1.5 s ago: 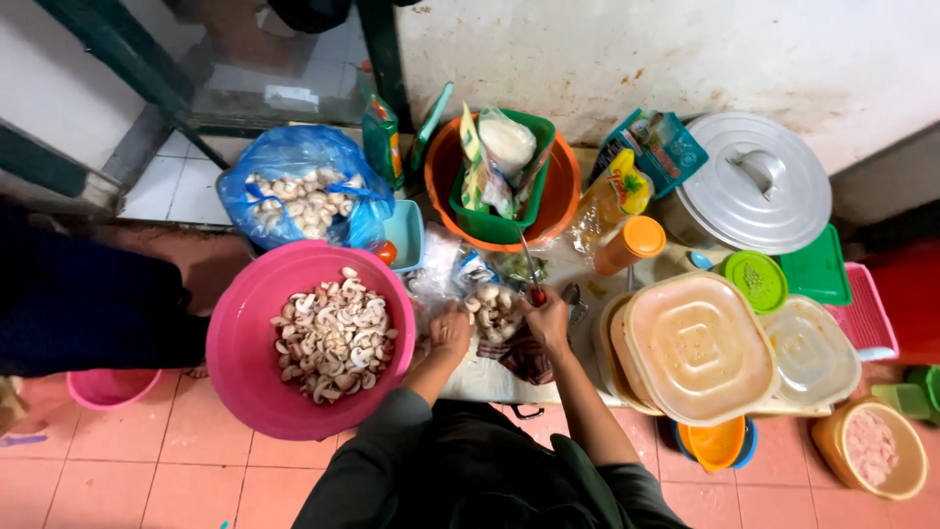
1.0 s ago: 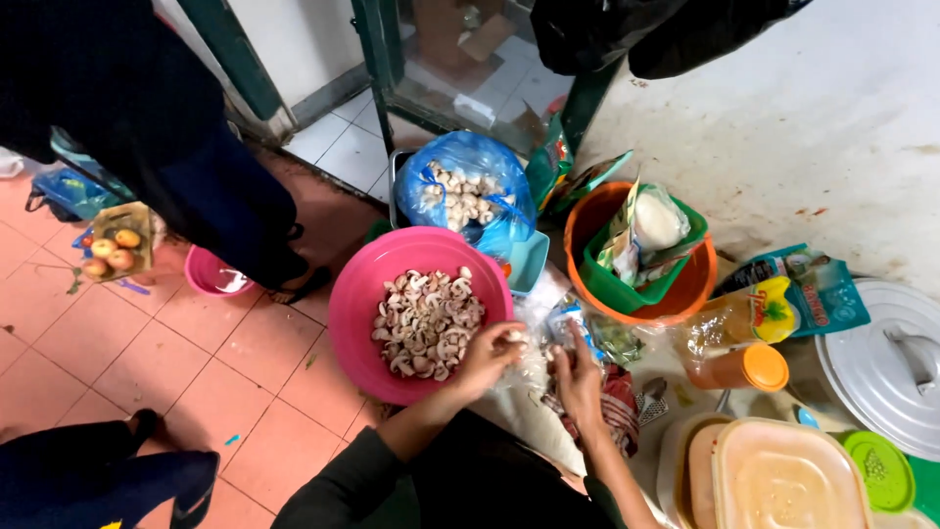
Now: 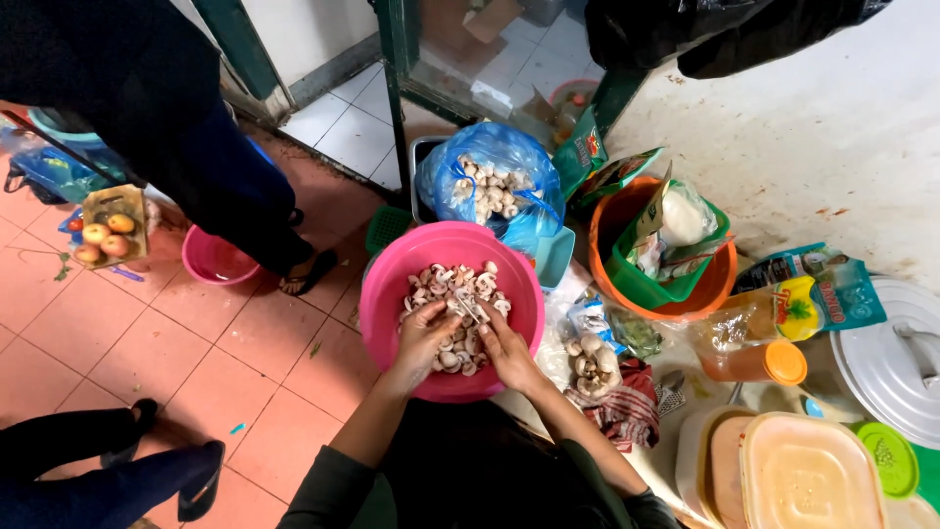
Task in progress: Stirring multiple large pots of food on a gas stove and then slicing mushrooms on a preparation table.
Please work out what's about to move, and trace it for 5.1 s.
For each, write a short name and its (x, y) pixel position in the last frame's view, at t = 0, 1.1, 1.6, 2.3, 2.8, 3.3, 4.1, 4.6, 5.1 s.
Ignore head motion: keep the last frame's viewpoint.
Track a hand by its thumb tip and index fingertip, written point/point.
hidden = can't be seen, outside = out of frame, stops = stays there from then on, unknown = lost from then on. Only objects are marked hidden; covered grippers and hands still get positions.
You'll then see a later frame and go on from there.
red-handled knife: (472, 310) (475, 310) (586, 326) (611, 321) (542, 306) (487, 316) (482, 327) (469, 333) (561, 371)
white mushroom: hidden hidden hidden hidden (501, 318) (478, 313) (469, 328) (454, 328) hidden
left hand: (458, 320)/(458, 306) (459, 321)/(462, 301) (476, 323)/(475, 305) (479, 329)/(479, 312) (504, 325)/(504, 308) (480, 324)/(484, 310) (466, 334)/(472, 322) (463, 334)/(470, 321) (463, 336)/(462, 316)
right hand: (482, 327)/(480, 300) (482, 325)/(480, 299) (587, 344)/(602, 335) (599, 335)/(602, 325) (542, 306)/(522, 321) (496, 330)/(490, 304) (490, 341)/(485, 323) (482, 349)/(481, 325) (576, 384)/(577, 357)

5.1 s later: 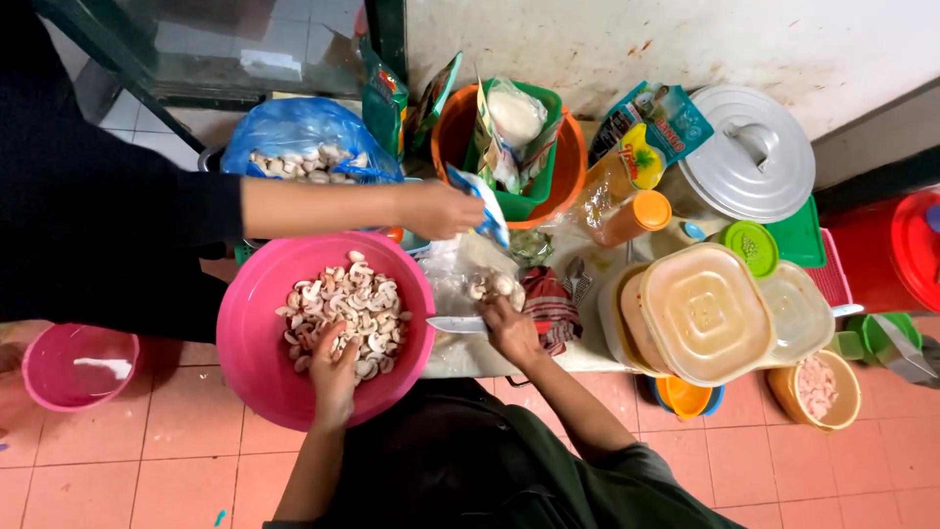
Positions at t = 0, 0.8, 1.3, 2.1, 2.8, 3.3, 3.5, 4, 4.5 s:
red-handled knife: (467, 325) (457, 295) (371, 337) (360, 330) (358, 344) (446, 304) (485, 264) (494, 260) (381, 338)
white mushroom: hidden (424, 317) (365, 335) (347, 334) (347, 336) hidden hidden hidden hidden
white mushroom: hidden hidden hidden hidden hidden hidden hidden (478, 295) (372, 331)
left hand: (358, 343)/(349, 323) (422, 337)/(406, 306) (376, 348)/(368, 320) (355, 342)/(349, 319) (353, 343)/(345, 317) (360, 350)/(342, 321) (369, 340)/(357, 316) (421, 343)/(406, 310) (384, 345)/(374, 315)
right hand: (486, 328)/(475, 304) (436, 316)/(433, 301) (384, 346)/(369, 321) (377, 344)/(372, 314) (371, 357)/(356, 327) (444, 311)/(445, 301) (496, 281)/(501, 279) (480, 295)/(484, 286) (403, 349)/(389, 316)

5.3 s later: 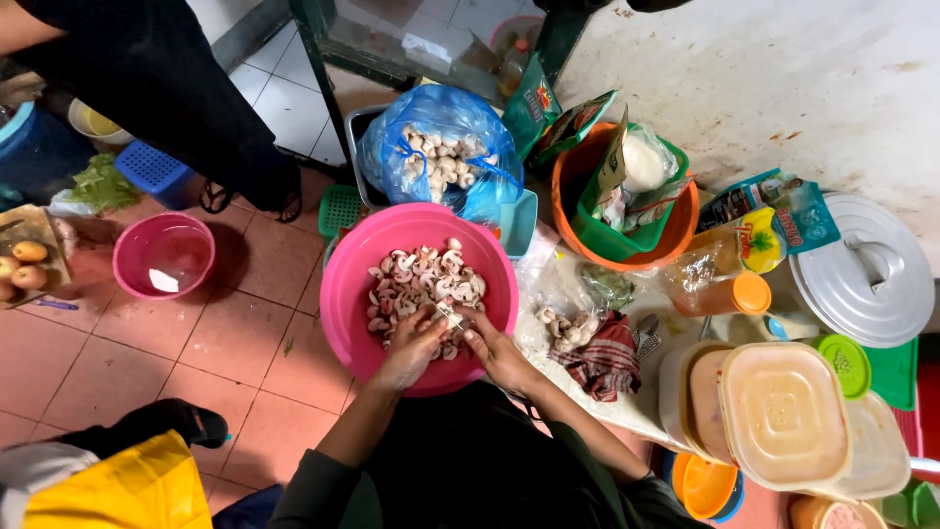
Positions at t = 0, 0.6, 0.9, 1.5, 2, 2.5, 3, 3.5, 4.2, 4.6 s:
red-handled knife: (461, 323) (457, 318) (463, 304) (455, 320) (538, 295) (571, 309) (474, 316) (463, 307) (452, 311) (461, 302)
white mushroom: hidden hidden hidden hidden hidden (558, 310) (465, 306) (448, 304) stops
left hand: (444, 320)/(449, 307) (444, 318)/(444, 299) (444, 319)/(442, 295) (442, 327)/(447, 305) (435, 313)/(430, 288) (479, 328)/(476, 299) (467, 320)/(466, 303) (451, 314)/(453, 299) (445, 309)/(446, 302) (439, 318)/(435, 294)
right hand: (465, 331)/(456, 308) (462, 333)/(454, 305) (471, 322)/(467, 298) (462, 328)/(457, 306) (547, 314)/(555, 313) (551, 315)/(555, 310) (490, 330)/(485, 298) (473, 322)/(471, 290) (464, 325)/(459, 298) (464, 314)/(466, 290)

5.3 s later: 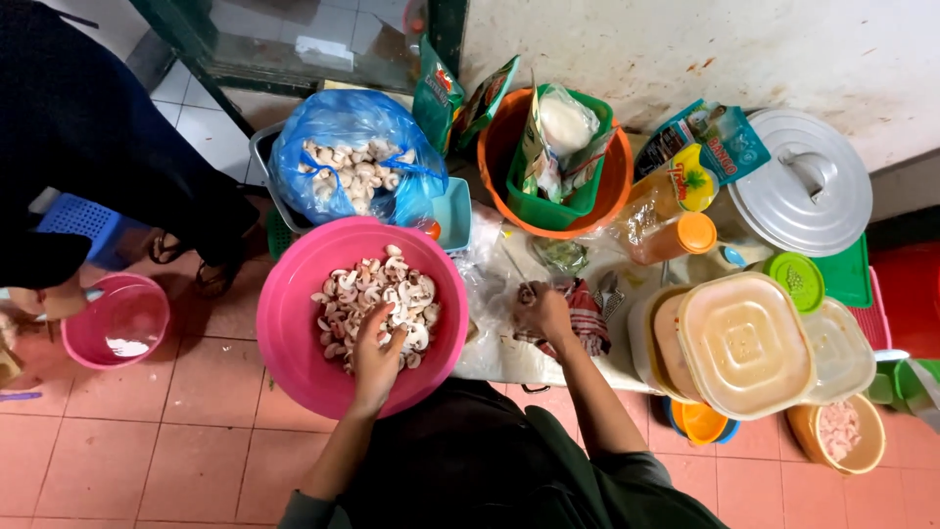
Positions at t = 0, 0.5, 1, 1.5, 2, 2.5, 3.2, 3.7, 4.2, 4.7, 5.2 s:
red-handled knife: (519, 273) (501, 283) (470, 288) (392, 319) (391, 316) (395, 319) (381, 329) (402, 323) (543, 301) (559, 302) (495, 323)
white mushroom: hidden hidden (466, 307) (385, 318) (382, 314) (391, 321) (375, 322) (384, 325) hidden hidden hidden
white mushroom: hidden hidden hidden hidden hidden hidden hidden hidden hidden (539, 324) (498, 327)
left hand: (403, 328)/(395, 303) (424, 333)/(420, 310) (461, 340)/(447, 298) (396, 325)/(390, 304) (390, 327)/(393, 311) (391, 329)/(394, 316) (377, 327)/(379, 307) (376, 335)/(373, 311) (483, 329)/(486, 304) (532, 336)/(532, 317) (493, 334)/(494, 319)
right hand: (515, 305)/(527, 294) (517, 308)/(518, 295) (469, 305)/(475, 291) (416, 335)/(405, 301) (408, 331)/(400, 304) (407, 328)/(399, 309) (400, 344)/(391, 311) (396, 327)/(398, 309) (534, 304)/(535, 299) (541, 329)/(543, 322) (516, 344)/(505, 315)

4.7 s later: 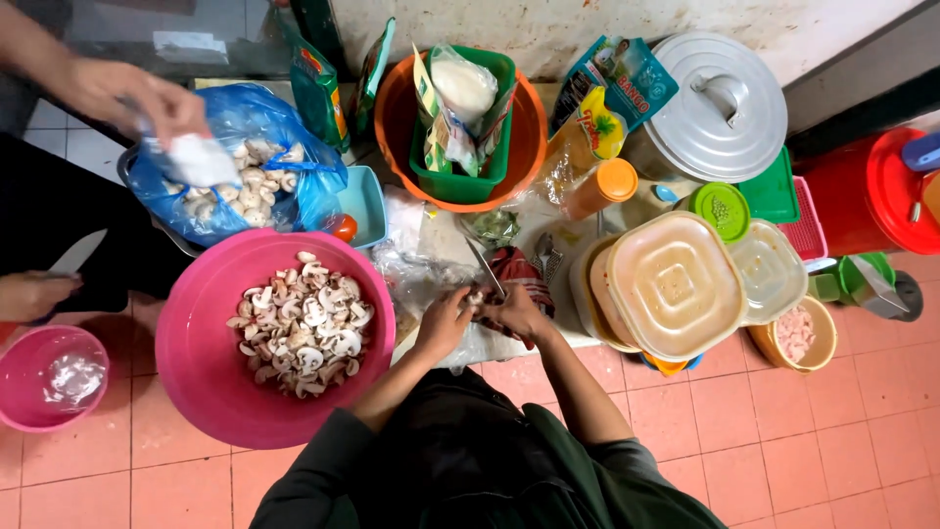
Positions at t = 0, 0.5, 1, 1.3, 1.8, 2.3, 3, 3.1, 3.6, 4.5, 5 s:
red-handled knife: (489, 275) (416, 314) (344, 336) (332, 345) (323, 347) (340, 328) (457, 293) (453, 290) (371, 303) (307, 345) (308, 345)
white mushroom: (474, 300) (430, 313) (344, 329) (335, 339) (323, 341) (307, 336) hidden hidden hidden hidden hidden
white mushroom: hidden hidden hidden hidden hidden hidden hidden hidden (374, 324) (308, 334) (303, 333)
left hand: (471, 313)/(468, 293) (425, 321)/(425, 306) (350, 342)/(348, 324) (338, 345)/(337, 328) (321, 343)/(324, 333) (305, 349)/(294, 326) (317, 339)/(308, 323) (322, 337)/(315, 321) (386, 337)/(371, 309) (311, 340)/(305, 318) (306, 339)/(298, 319)
right hand: (475, 306)/(478, 298) (439, 331)/(426, 302) (363, 347)/(348, 328) (343, 349)/(331, 333) (330, 354)/(315, 339) (344, 345)/(348, 328) (460, 313)/(472, 307) (460, 312)/(469, 303) (382, 332)/(386, 320) (327, 354)/(314, 324) (324, 354)/(308, 329)

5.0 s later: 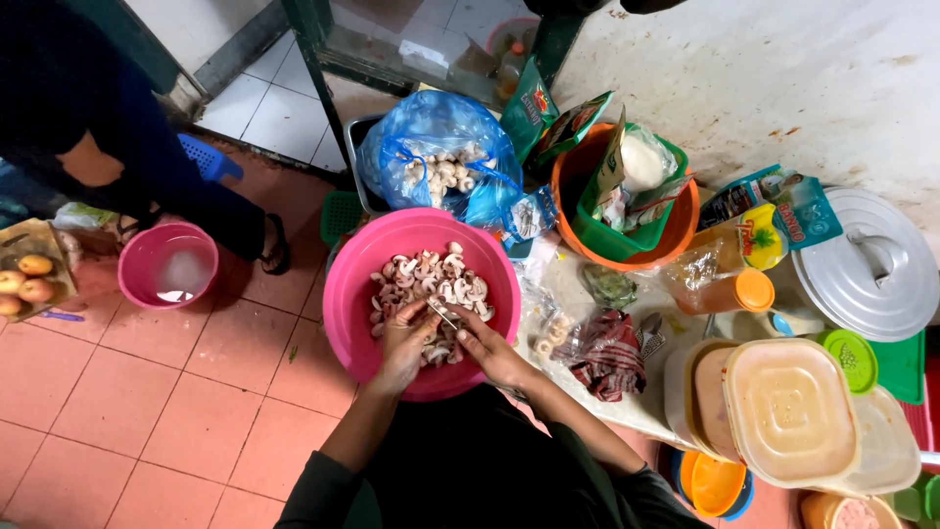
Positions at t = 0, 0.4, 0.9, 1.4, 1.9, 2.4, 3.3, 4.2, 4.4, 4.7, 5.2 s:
red-handled knife: (446, 317) (457, 321) (573, 339) (623, 320) (479, 304) (456, 315) (453, 311) (448, 314) (456, 311) (580, 321) (594, 314)
clear plastic mushroom bag: (549, 328) (549, 328) (551, 333) (580, 325) (565, 330) (565, 330) (565, 330) (565, 330) (565, 330) (553, 322) (569, 319)
white mushroom: hidden hidden hidden hidden (459, 308) (447, 316) (432, 310) (436, 314) (442, 308) hidden hidden
left hand: (438, 313)/(436, 294) (437, 319)/(432, 295) (443, 311)/(441, 294) (464, 324)/(462, 299) (469, 323)/(460, 293) (450, 326)/(452, 308) (436, 318)/(434, 297) (436, 322)/(440, 299) (435, 328)/(436, 297) (440, 320)/(438, 293) (459, 321)/(460, 299)
right hand: (459, 330)/(450, 304) (457, 330)/(464, 293) (571, 341)/(576, 336) (600, 329)/(617, 317) (495, 328)/(492, 298) (463, 326)/(455, 301) (464, 324)/(461, 295) (456, 328)/(444, 307) (465, 323)/(462, 299) (573, 320)/(575, 322) (587, 323)/(599, 307)

